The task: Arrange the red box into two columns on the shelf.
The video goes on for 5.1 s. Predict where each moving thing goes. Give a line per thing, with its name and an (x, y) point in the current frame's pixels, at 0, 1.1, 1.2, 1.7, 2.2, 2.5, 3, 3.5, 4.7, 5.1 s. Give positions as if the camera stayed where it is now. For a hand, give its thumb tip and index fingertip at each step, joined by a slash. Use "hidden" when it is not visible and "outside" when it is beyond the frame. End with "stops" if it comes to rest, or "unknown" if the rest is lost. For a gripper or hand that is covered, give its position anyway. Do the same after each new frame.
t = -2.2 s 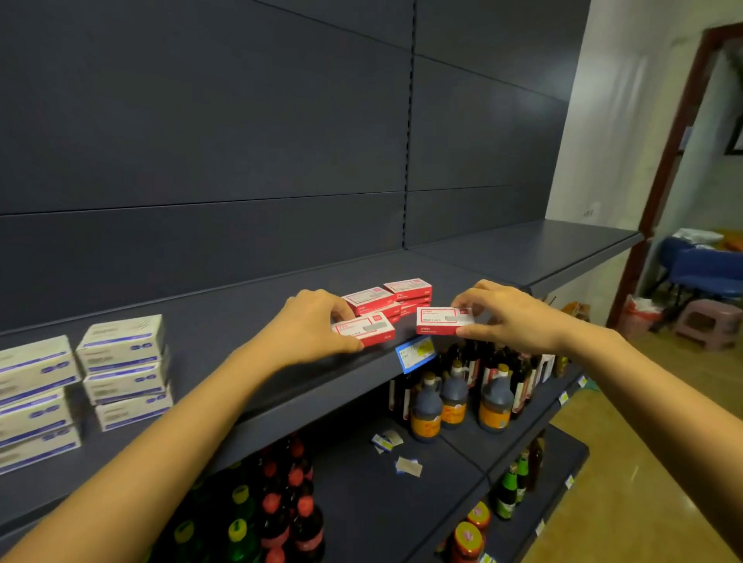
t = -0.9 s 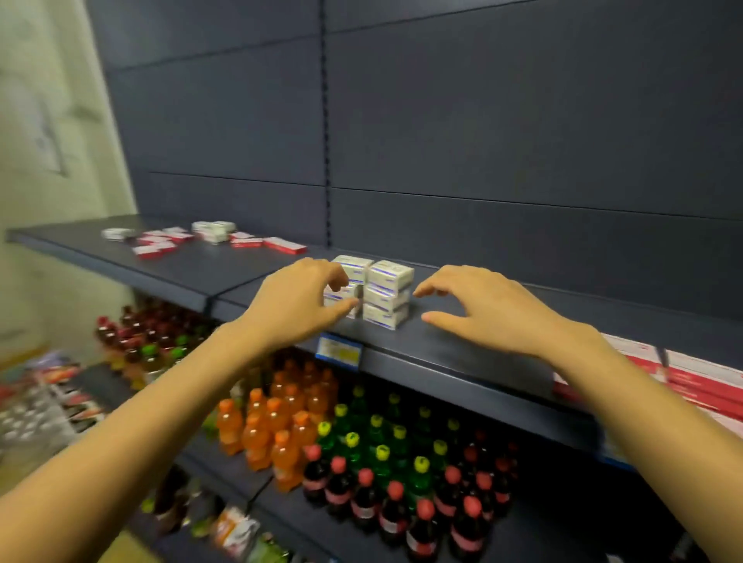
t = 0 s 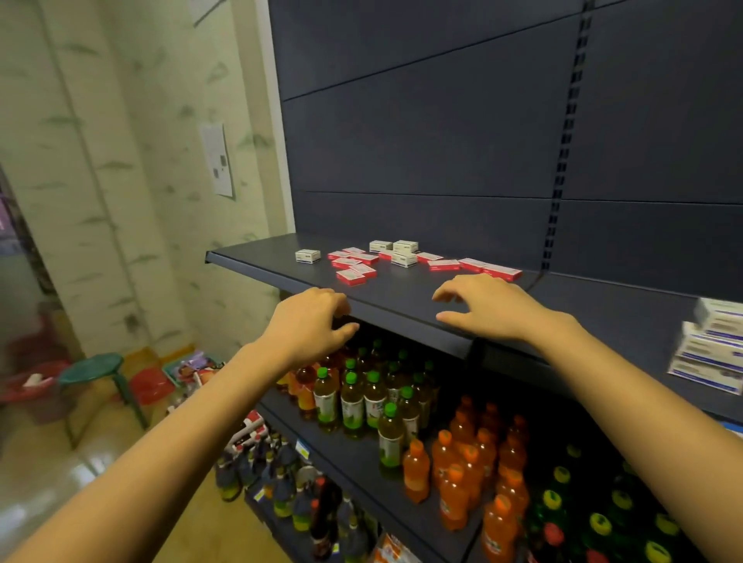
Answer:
red and white box: (351, 277) (349, 276) (349, 276) (326, 263) (337, 244) (379, 256) (532, 332) outside outside outside
red and white box: (363, 272) (363, 272) (363, 272) (363, 272) (376, 271) (425, 284) (652, 414) hidden hidden hidden
left hand: (361, 316)/(349, 306) (341, 279)/(354, 267) (342, 279)/(354, 268) (320, 268)/(329, 258) (330, 250)/(336, 237) (368, 263)/(379, 247) (507, 336)/(524, 315) outside outside outside
right hand: (432, 312)/(428, 294) (371, 261)/(376, 255) (372, 261)/(377, 255) (364, 258)/(372, 259) (367, 272)/(384, 263) (413, 288)/(435, 276) (635, 427)/(691, 403) unknown

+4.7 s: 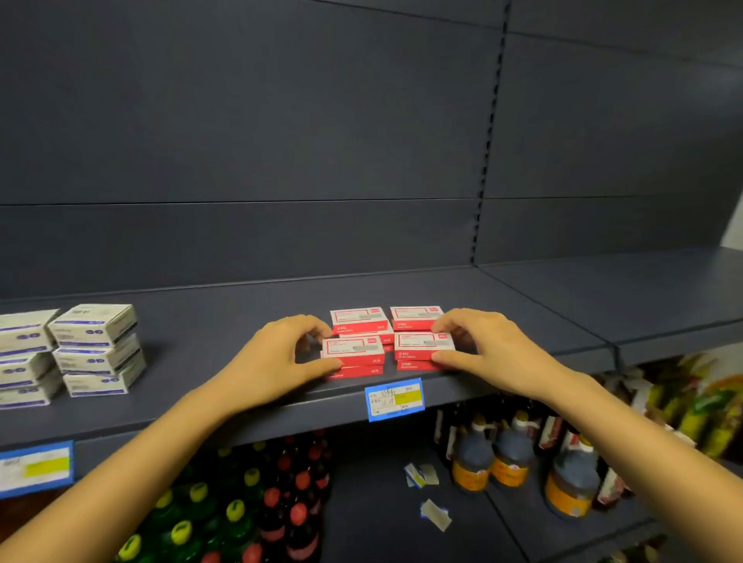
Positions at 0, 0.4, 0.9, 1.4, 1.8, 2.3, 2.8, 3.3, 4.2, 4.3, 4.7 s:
left hand: (341, 358)/(336, 333) (280, 323)/(272, 305) outside outside outside outside outside outside outside outside outside
right hand: (428, 352)/(428, 325) (384, 320)/(377, 302) (88, 402)/(76, 379) outside outside outside outside outside outside outside outside

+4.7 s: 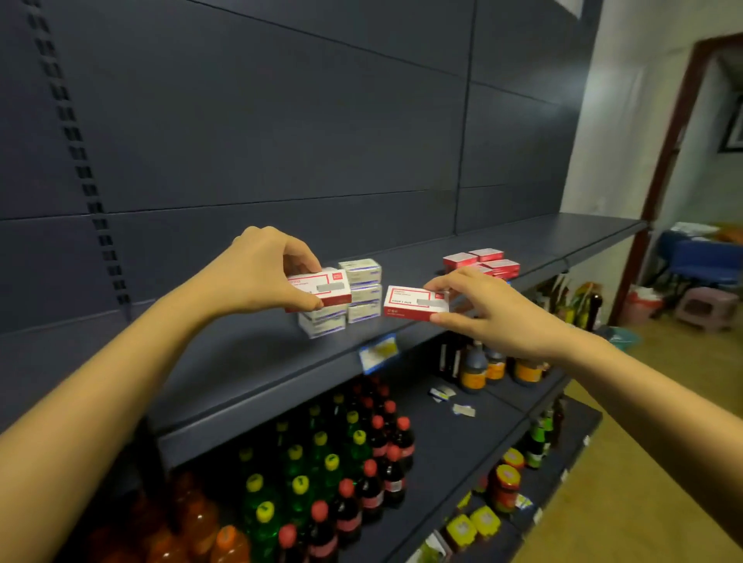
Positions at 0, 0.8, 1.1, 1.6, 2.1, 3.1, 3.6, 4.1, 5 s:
red and white box: (319, 289) (479, 271) (476, 265) stops
red and white box: (416, 303) (549, 278) (527, 258) (501, 259) hidden hidden hidden hidden hidden
left hand: (318, 305)/(323, 277) (490, 279)/(478, 262) (484, 270)/(474, 256) (485, 260)/(467, 255) (435, 251)/(413, 236) outside outside outside outside
right hand: (429, 312)/(418, 282) (561, 282)/(551, 265) (540, 260)/(532, 242) (515, 257)/(514, 252) (486, 245)/(470, 237) (165, 415)/(111, 403) outside outside outside

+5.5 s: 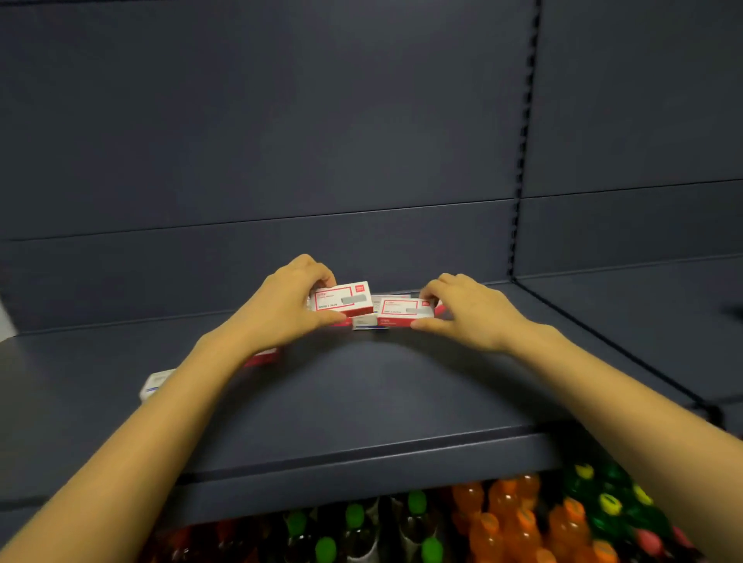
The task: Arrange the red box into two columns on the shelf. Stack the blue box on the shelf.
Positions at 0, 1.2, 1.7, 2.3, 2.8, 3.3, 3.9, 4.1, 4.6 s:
red and white box: (341, 300) outside outside outside outside stops
red and white box: (405, 311) outside outside outside outside stops
left hand: (349, 312)/(339, 285) outside outside outside outside outside outside/(709, 429) (668, 416)/(602, 414) (445, 339)/(412, 330)
right hand: (408, 317)/(418, 293) outside outside outside outside outside outside/(695, 328) (656, 344)/(607, 324) (474, 305)/(453, 289)

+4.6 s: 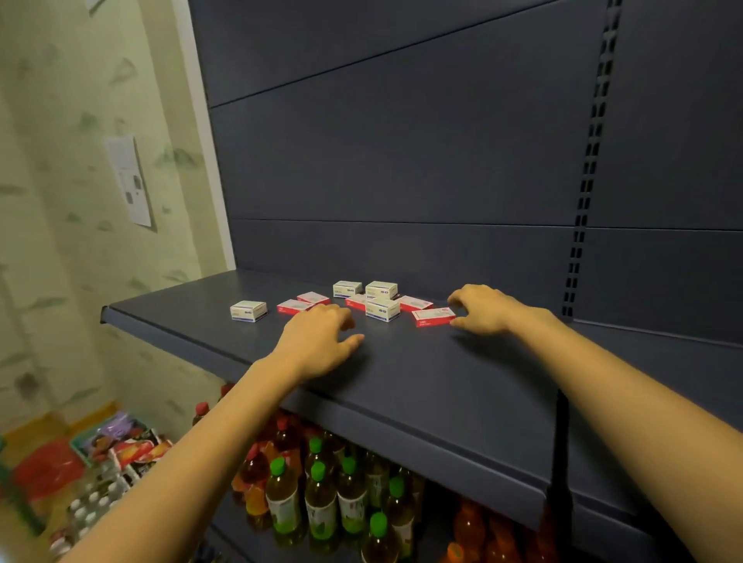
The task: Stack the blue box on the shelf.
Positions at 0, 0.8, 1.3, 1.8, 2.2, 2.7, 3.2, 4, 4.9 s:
blue and white box: (382, 309) (383, 309) (404, 296) (564, 341) outside outside stops
red and white box: (434, 316) (440, 311) (477, 320) (699, 403) outside hidden hidden hidden hidden
left hand: (364, 329)/(354, 317) (378, 311)/(391, 291) (402, 310)/(411, 287) (560, 369)/(576, 330) outside outside unknown
right hand: (449, 322)/(448, 304) (435, 317)/(446, 302) (469, 326)/(489, 306) (689, 415)/(723, 379) outside unknown

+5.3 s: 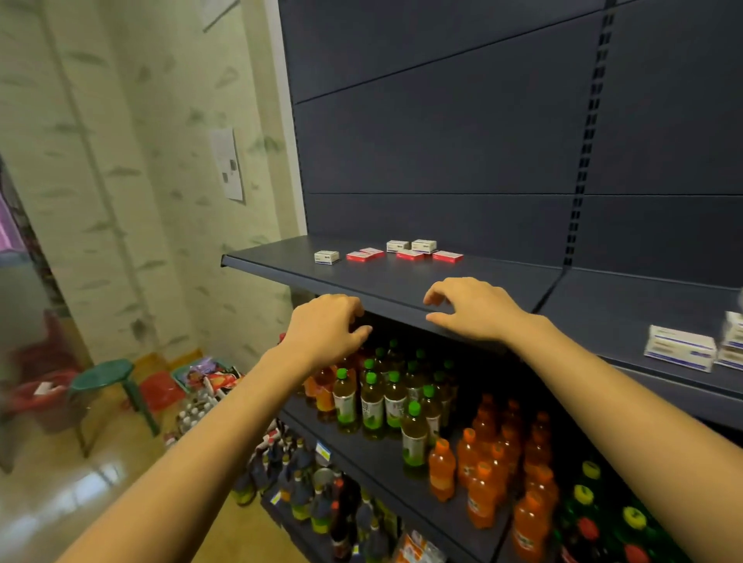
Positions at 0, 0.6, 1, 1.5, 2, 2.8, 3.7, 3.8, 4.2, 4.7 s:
red and white box: (359, 255) (359, 255) (359, 255) (360, 256) (345, 231) (418, 231) outside outside outside outside
red and white box: (371, 252) (371, 252) (371, 252) (371, 252) (369, 251) (449, 254) outside outside hidden hidden
left hand: (373, 318)/(361, 308) (348, 260)/(343, 256) (346, 248)/(347, 242) (352, 258)/(360, 253) (340, 236)/(344, 228) (409, 236)/(419, 223) outside outside outside outside
right hand: (423, 308)/(421, 292) (381, 256)/(382, 250) (380, 247)/(382, 242) (381, 243)/(386, 238) (365, 253)/(381, 252) (445, 258)/(467, 249) outside outside unknown

